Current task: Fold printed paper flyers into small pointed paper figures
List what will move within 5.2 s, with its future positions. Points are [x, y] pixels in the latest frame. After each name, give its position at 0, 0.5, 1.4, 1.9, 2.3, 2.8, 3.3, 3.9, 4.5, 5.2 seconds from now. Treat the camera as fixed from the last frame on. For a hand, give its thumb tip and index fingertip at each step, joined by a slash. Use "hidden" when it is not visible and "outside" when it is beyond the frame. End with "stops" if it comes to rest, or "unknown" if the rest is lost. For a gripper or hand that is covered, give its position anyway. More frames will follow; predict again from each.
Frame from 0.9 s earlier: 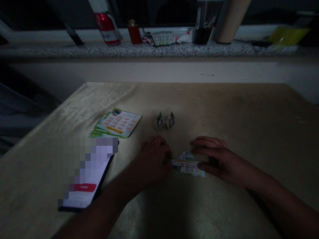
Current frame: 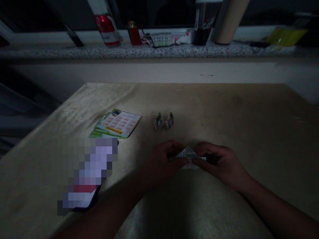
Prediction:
partly folded printed paper flyer: [188, 158] [190, 161] [188, 165] [193, 169] [194, 172] [192, 161] [195, 168] [199, 174] [199, 181] [201, 186]
left hand: [188, 162]/[185, 154] [192, 167]/[183, 151] [190, 156]/[186, 158] [189, 168]/[187, 149] [190, 167]/[187, 149] [185, 155]/[183, 151] [187, 157]/[184, 158] [186, 161]/[185, 160] [187, 168]/[182, 174] [182, 177]/[180, 178]
right hand: [194, 162]/[193, 160] [195, 167]/[195, 169] [193, 168]/[194, 169] [200, 156]/[195, 146] [199, 162]/[195, 157] [199, 158]/[199, 156] [193, 162]/[196, 167] [194, 167]/[195, 170] [193, 176]/[198, 180] [192, 181]/[198, 185]

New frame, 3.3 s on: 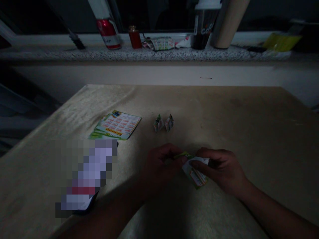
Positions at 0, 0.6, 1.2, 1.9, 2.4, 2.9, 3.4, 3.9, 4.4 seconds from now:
partly folded printed paper flyer: [194, 169] [198, 176] [198, 183] [201, 188] [200, 188] [202, 189] [200, 190] [201, 189] [201, 181]
left hand: [186, 159]/[183, 159] [185, 163]/[185, 162] [187, 170]/[182, 176] [181, 179]/[179, 180] [181, 181]/[175, 186] [185, 183]/[175, 188] [190, 183]/[176, 190] [185, 179]/[175, 187] [186, 171]/[179, 178]
right hand: [192, 164]/[195, 168] [194, 168]/[195, 172] [193, 177]/[198, 182] [191, 182]/[198, 187] [191, 185]/[194, 189] [194, 186]/[196, 188] [194, 186]/[197, 188] [194, 185]/[197, 188] [193, 176]/[197, 180]

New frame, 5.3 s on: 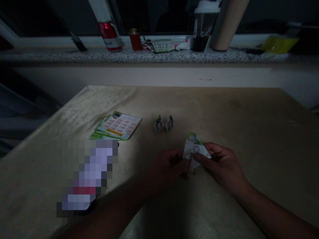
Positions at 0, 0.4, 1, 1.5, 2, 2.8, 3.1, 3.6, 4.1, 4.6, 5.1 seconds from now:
partly folded printed paper flyer: [195, 151] [199, 148] [201, 148] [200, 151] [199, 150] [196, 150] [192, 164] [188, 165] [189, 164] [188, 163] [187, 160]
left hand: [192, 163]/[190, 166] [192, 174]/[189, 153] [191, 166]/[188, 164] [190, 164]/[172, 158] [189, 165]/[171, 161] [196, 175]/[184, 158] [177, 168]/[187, 152] [179, 177]/[180, 165] [181, 175]/[179, 172] [178, 174]/[181, 171] [179, 170]/[179, 168]
right hand: [193, 157]/[195, 155] [196, 154]/[200, 148] [194, 155]/[201, 150] [194, 158]/[203, 154] [189, 161]/[199, 149] [195, 156]/[201, 137] [197, 166]/[193, 141] [200, 174]/[197, 162] [202, 174]/[197, 174] [201, 173]/[196, 176] [200, 167]/[193, 170]

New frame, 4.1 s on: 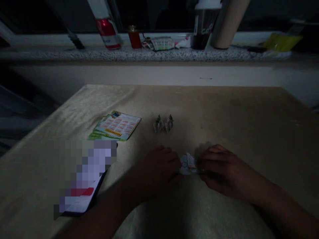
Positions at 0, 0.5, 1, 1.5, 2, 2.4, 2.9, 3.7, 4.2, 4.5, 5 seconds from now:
partly folded printed paper flyer: [189, 165] [188, 164] [187, 161] [186, 160] [186, 161] [186, 160] [187, 159] [186, 160] [186, 160] [185, 159] [185, 157]
left hand: [181, 176]/[179, 173] [178, 175]/[181, 171] [179, 171]/[179, 169] [178, 163]/[177, 165] [178, 163]/[176, 166] [178, 164]/[180, 162] [187, 164]/[182, 161] [176, 164]/[175, 163] [170, 164]/[170, 164] [170, 166]/[171, 165] [188, 164]/[184, 165]
right hand: [203, 175]/[197, 175] [201, 174]/[196, 177] [200, 168]/[194, 170] [195, 163]/[193, 167] [195, 161]/[192, 165] [195, 161]/[192, 166] [195, 162]/[191, 162] [195, 164]/[192, 161] [206, 160]/[205, 161] [196, 163]/[194, 161] [193, 163]/[196, 165]

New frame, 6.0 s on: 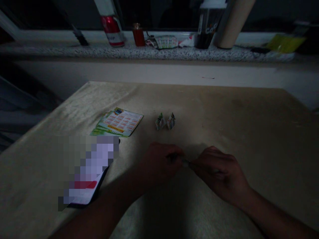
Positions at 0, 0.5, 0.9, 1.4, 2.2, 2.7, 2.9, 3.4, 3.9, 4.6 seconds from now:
partly folded printed paper flyer: [184, 162] [187, 155] [193, 155] [202, 151] [204, 151] [199, 159] [201, 158] [203, 153] [201, 158] [201, 156]
left hand: [178, 159]/[185, 161] [190, 165]/[188, 155] [191, 167]/[187, 152] [187, 156]/[178, 148] [188, 155]/[186, 157] [186, 168]/[177, 176] [185, 165]/[177, 171] [184, 157]/[181, 168] [190, 168]/[181, 177] [188, 166]/[180, 176]
right hand: [194, 167]/[192, 173] [197, 160]/[200, 164] [193, 163]/[193, 161] [197, 158]/[198, 152] [199, 156]/[204, 151] [195, 168]/[199, 157] [195, 168]/[200, 157] [198, 161]/[203, 153] [196, 168]/[201, 159] [197, 164]/[201, 156]

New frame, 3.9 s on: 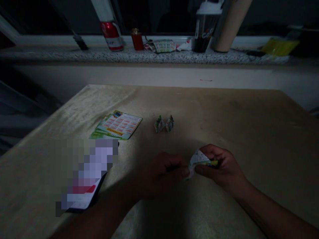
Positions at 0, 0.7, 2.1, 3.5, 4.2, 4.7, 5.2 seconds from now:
partly folded printed paper flyer: [199, 161] [199, 158] [199, 159] [190, 166] [182, 147] [181, 146] [181, 149]
left hand: [188, 170]/[179, 180] [186, 168]/[178, 178] [186, 164]/[177, 172] [186, 163]/[191, 167] [192, 162]/[191, 161] [189, 160]/[190, 159] [187, 160]/[188, 160]
right hand: [194, 170]/[199, 161] [195, 166]/[199, 158] [193, 166]/[198, 159] [200, 168]/[198, 166] [193, 163]/[194, 155] [193, 162]/[193, 169] [191, 161]/[194, 170]

